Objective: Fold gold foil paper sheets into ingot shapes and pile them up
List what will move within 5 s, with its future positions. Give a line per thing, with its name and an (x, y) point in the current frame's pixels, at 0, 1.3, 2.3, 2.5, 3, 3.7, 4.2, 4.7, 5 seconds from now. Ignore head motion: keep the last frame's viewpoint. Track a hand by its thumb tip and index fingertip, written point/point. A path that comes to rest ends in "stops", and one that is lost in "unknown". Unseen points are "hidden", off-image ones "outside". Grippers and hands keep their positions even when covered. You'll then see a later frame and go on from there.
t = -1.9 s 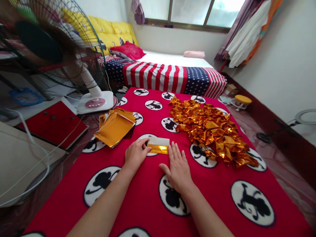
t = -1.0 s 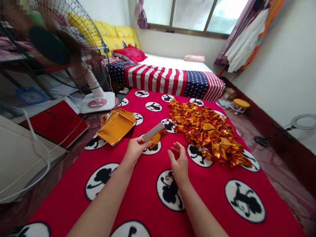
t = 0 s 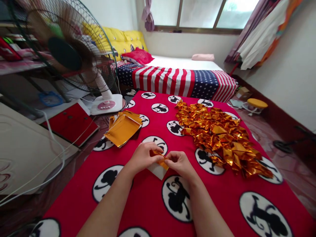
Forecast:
folded gold foil sheet: (159, 166) (161, 167) (165, 169) (166, 170) (155, 158) (159, 165) (162, 166) (164, 161) (176, 147)
left hand: (162, 156)/(164, 153) (154, 157)/(156, 158) (163, 152)/(163, 156) (163, 152)/(164, 155) (149, 144)/(149, 146) (157, 151)/(154, 153) (161, 151)/(160, 153) (151, 142)/(151, 144) (168, 142)/(164, 136)
right hand: (164, 161)/(166, 164) (166, 160)/(166, 162) (166, 157)/(167, 160) (166, 157)/(166, 160) (171, 151)/(171, 152) (165, 157)/(165, 158) (165, 156)/(166, 158) (170, 152)/(170, 154) (182, 144)/(182, 146)

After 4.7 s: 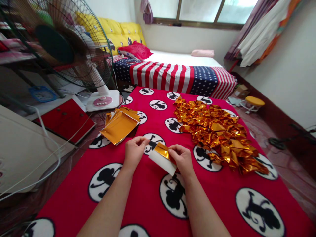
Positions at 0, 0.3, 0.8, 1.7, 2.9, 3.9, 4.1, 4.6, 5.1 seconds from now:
folded gold foil sheet: (162, 158) (174, 145) (163, 138) (162, 142) (164, 142) (158, 148) (159, 148) (163, 144) (162, 144)
left hand: (149, 139)/(149, 141) (166, 139)/(163, 133) (159, 138)/(157, 134) (158, 140)/(155, 131) (161, 143)/(157, 134) (151, 141)/(151, 134) (152, 141)/(154, 135) (156, 137)/(160, 134) (159, 155)/(163, 152)
right hand: (168, 149)/(168, 151) (180, 141)/(180, 143) (172, 144)/(172, 144) (173, 144)/(172, 144) (170, 144)/(174, 138) (166, 152)/(169, 159) (166, 152)/(168, 152) (171, 148)/(173, 146) (168, 151)/(168, 151)

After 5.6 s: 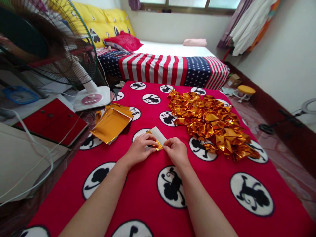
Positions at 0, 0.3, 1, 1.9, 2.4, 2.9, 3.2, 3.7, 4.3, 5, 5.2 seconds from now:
left hand: (157, 149)/(160, 147) (158, 150)/(160, 148) (158, 146)/(159, 147) (156, 144)/(156, 148) (156, 144)/(156, 148) (156, 144)/(156, 148) (157, 143)/(157, 146) (156, 144)/(156, 145) (156, 143)/(157, 143) (153, 143)/(158, 144) (153, 144)/(158, 144)

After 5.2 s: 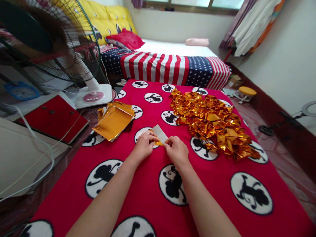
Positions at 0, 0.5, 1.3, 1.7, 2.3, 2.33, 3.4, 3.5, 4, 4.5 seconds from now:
folded gold foil sheet: (159, 135) (159, 136) (161, 137) (163, 139) (167, 140) (167, 140) (166, 138) stops
left hand: (155, 142)/(160, 143) (155, 142)/(160, 142) (157, 141)/(158, 141) (161, 146)/(161, 145) stops
right hand: (165, 144)/(166, 145) (165, 144)/(167, 146) (171, 144)/(169, 137) (170, 145)/(170, 141) (170, 149)/(168, 143) (170, 149)/(168, 144) (166, 145)/(166, 146) stops

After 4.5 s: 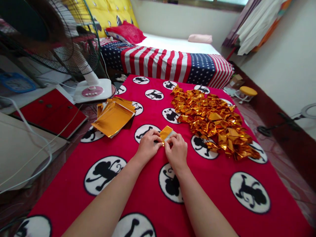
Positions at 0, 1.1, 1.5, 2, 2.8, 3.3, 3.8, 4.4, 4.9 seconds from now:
folded gold foil sheet: (166, 135) (167, 134) (166, 133) (166, 134) (166, 139) (165, 145) stops
left hand: (162, 143)/(163, 143) (162, 143)/(163, 141) (162, 142)/(163, 142) (161, 143)/(162, 139) (159, 143)/(163, 143) (154, 138)/(158, 139) (156, 140)/(158, 140) (158, 141)/(158, 140) (161, 150)/(158, 140)
right hand: (167, 142)/(168, 145) (171, 143)/(170, 143) (164, 139)/(168, 141) (165, 138)/(168, 140) (172, 131)/(171, 125) (174, 142)/(174, 141) (165, 138)/(165, 137) stops

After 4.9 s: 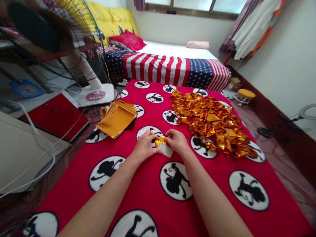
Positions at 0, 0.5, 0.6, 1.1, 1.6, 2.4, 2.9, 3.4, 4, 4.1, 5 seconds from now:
folded gold foil sheet: (163, 145) (164, 146) (161, 143) (162, 140) (168, 139) (165, 140) stops
left hand: (161, 150)/(159, 141) (156, 142)/(158, 139) (154, 139)/(156, 136) (157, 144)/(161, 145) (159, 147)/(163, 149) (161, 147)/(163, 148) (162, 147)/(162, 149) (161, 147)/(159, 150) stops
right hand: (166, 138)/(166, 138) (175, 146)/(174, 144) (174, 147)/(172, 146) (173, 142)/(172, 136) (169, 149)/(170, 144) (173, 149)/(169, 142) (169, 146)/(169, 149) (168, 145)/(169, 148) stops

